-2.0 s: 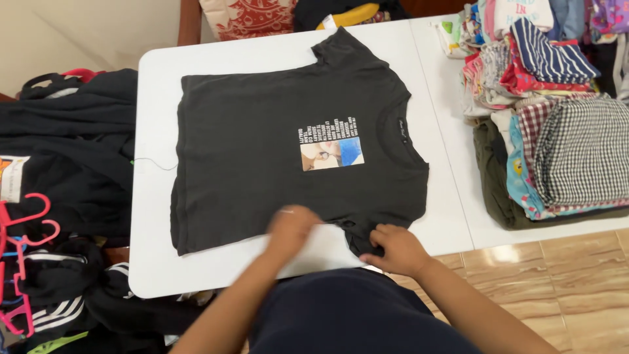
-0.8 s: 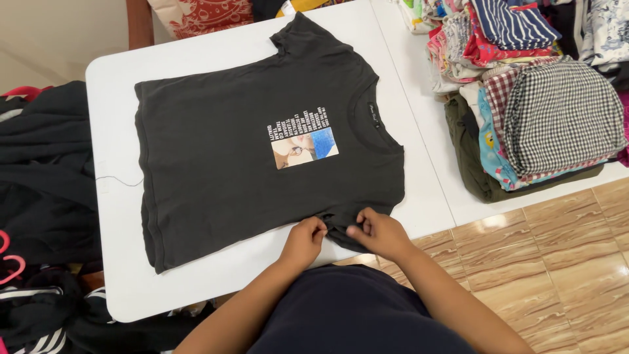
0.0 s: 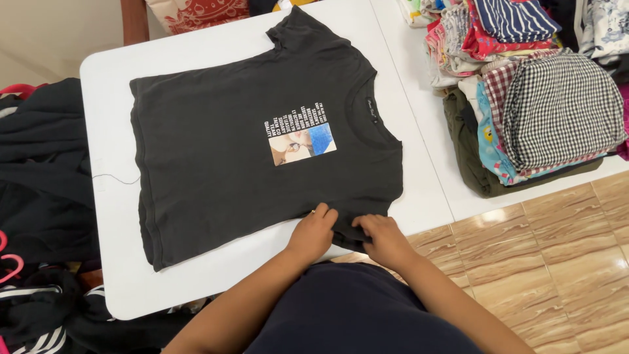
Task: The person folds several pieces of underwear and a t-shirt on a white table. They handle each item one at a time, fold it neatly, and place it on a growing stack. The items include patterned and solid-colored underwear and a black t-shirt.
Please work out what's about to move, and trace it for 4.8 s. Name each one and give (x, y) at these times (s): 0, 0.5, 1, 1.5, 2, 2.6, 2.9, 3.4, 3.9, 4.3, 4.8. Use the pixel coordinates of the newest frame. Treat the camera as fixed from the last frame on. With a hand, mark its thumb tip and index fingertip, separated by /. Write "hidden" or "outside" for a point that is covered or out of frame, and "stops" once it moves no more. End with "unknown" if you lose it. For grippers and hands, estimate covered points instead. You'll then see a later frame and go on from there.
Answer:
black graphic t-shirt: (265, 154) (272, 161) (272, 161) (272, 161) (279, 159) outside (265, 97) (283, 149) (290, 168) (287, 167) (283, 166)
left hand: (327, 233)/(332, 221) (297, 212)/(287, 197) (267, 175)/(249, 156) (194, 131)/(172, 119) (157, 138)/(138, 144) outside (137, 172)/(144, 163) (174, 227)/(179, 205) (185, 257)/(185, 241) (236, 223)/(217, 204) (310, 164)/(300, 148)
right hand: (366, 240)/(356, 226) (356, 211)/(356, 195) (316, 169)/(309, 153) (303, 116)/(298, 102) (349, 69)/(361, 72) outside (414, 99)/(403, 95) (411, 147)/(402, 140) (426, 167)/(417, 161) (346, 168)/(350, 145) (356, 127)/(358, 108)

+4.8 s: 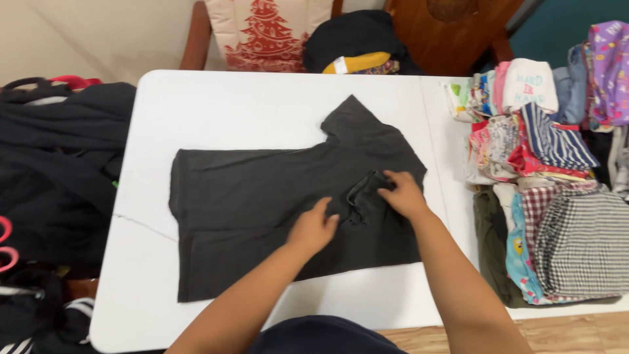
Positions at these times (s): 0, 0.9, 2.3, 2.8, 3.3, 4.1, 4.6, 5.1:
black graphic t-shirt: (305, 208) (299, 218) (302, 212) (301, 232) (298, 232) (299, 235) (306, 241) (306, 237)
left hand: (335, 217)/(328, 198) (360, 247)/(361, 234) (200, 161)/(202, 159) (201, 230)/(207, 227) (193, 236)/(199, 236) (191, 225)/(171, 210) (347, 239)/(354, 228) (356, 205)/(343, 197)
right hand: (384, 187)/(389, 169) (410, 238)/(406, 221) (363, 125)/(370, 120) (407, 226)/(402, 201) (401, 227)/(404, 220) (391, 198)/(395, 178) (402, 261)/(398, 252) (404, 201)/(399, 193)

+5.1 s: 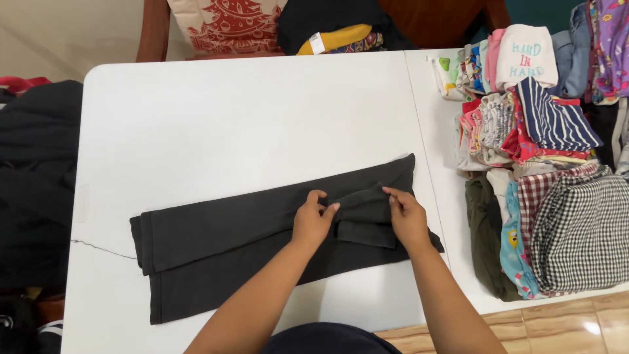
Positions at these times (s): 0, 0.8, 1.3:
left hand: (337, 206)/(323, 196) (308, 234)/(287, 203) (203, 231)/(191, 213)
right hand: (388, 198)/(384, 189) (342, 217)/(346, 191) (274, 224)/(271, 202)

